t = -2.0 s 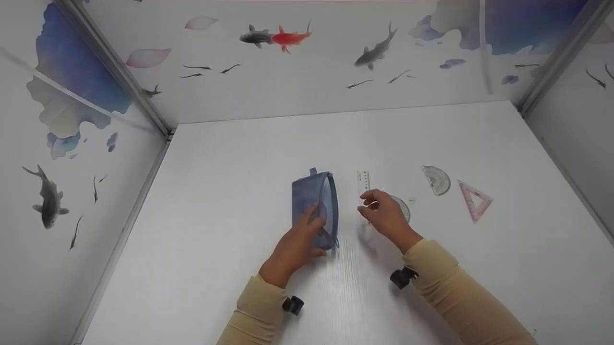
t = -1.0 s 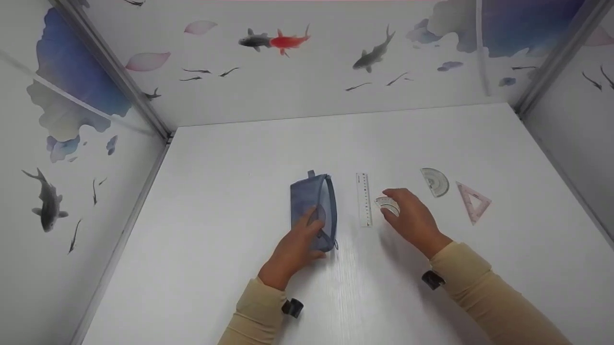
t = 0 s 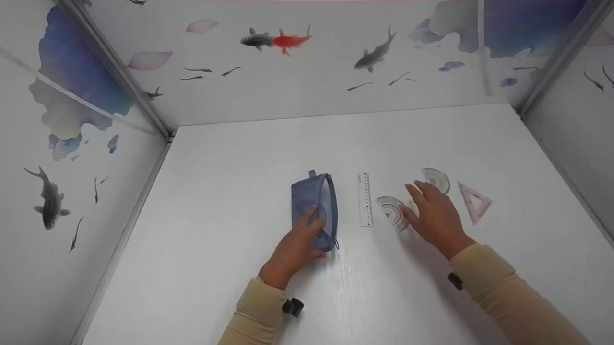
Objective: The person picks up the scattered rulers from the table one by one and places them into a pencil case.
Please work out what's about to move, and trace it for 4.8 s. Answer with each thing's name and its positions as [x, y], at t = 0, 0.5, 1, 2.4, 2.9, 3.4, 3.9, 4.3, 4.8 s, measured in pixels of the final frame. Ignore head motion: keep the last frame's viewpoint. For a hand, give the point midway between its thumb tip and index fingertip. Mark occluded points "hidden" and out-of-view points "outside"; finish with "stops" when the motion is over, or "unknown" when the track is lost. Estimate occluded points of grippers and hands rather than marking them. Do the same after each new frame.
right hand: [408, 198] [425, 192] [440, 190] [469, 190] [475, 193] [477, 198] stops

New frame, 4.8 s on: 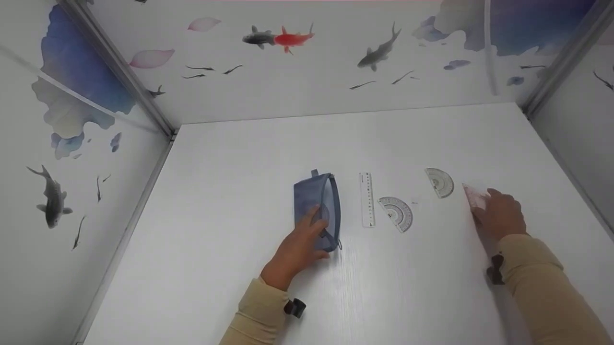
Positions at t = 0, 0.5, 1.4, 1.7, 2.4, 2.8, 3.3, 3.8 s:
pink triangular ruler: [477, 198] [478, 200] [477, 201] [477, 201] [475, 202] [475, 203] [472, 202] [464, 198]
right hand: [484, 201] [485, 204] [483, 204] [484, 203] [483, 204] [483, 203] [481, 203] [469, 198]

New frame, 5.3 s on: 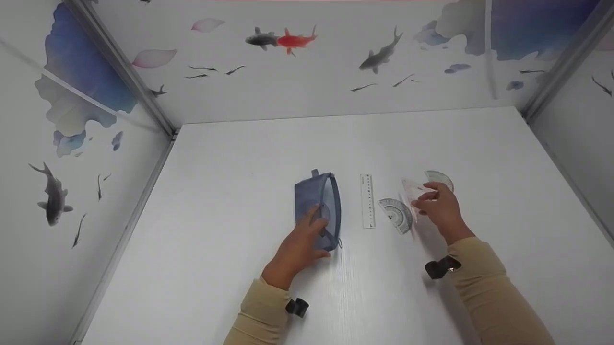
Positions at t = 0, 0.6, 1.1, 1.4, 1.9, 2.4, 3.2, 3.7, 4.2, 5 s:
pink triangular ruler: [413, 195] [397, 194] [384, 195] [376, 195] [363, 196] [353, 199] [339, 202] [337, 202] [333, 203] [331, 206]
right hand: [422, 195] [405, 196] [391, 195] [384, 195] [372, 197] [362, 200] [349, 202] [346, 202] [343, 203] [342, 208]

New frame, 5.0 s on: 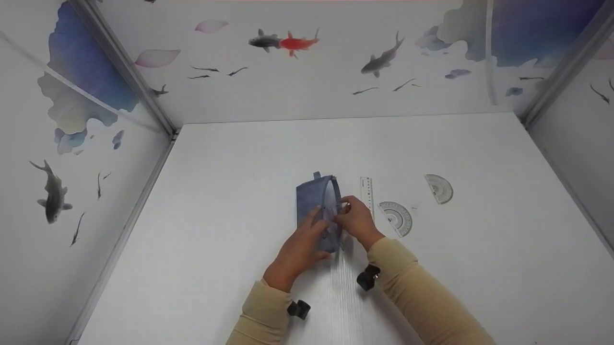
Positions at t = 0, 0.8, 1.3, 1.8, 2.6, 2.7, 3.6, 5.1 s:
right hand: [342, 211] [343, 209] [351, 206] [360, 203] [375, 203] [377, 203] [395, 202] [438, 194]

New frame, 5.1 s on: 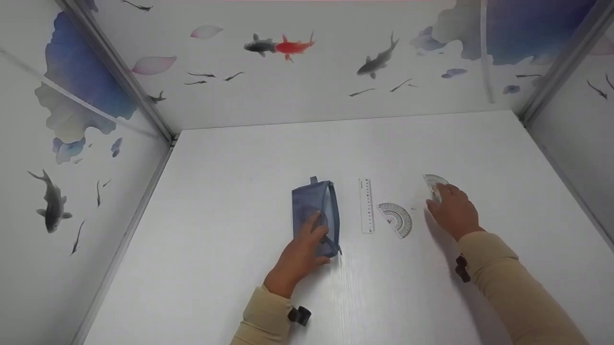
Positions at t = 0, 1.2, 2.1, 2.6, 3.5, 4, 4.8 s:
right hand: [437, 194] [453, 185] [445, 188] [441, 187] [442, 188] stops

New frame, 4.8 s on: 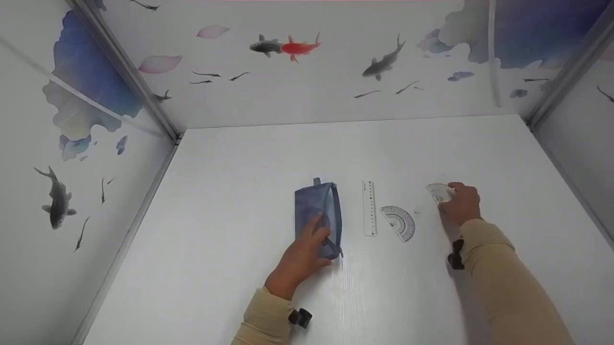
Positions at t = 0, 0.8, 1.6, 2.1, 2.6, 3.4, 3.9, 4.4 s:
clear yellowish protractor: [439, 193] [444, 196] [448, 197] [444, 197] [433, 197] [412, 194] [400, 196] [387, 201]
right hand: [448, 196] [455, 199] [457, 200] [452, 199] [441, 199] [419, 198] [408, 199] [395, 203]

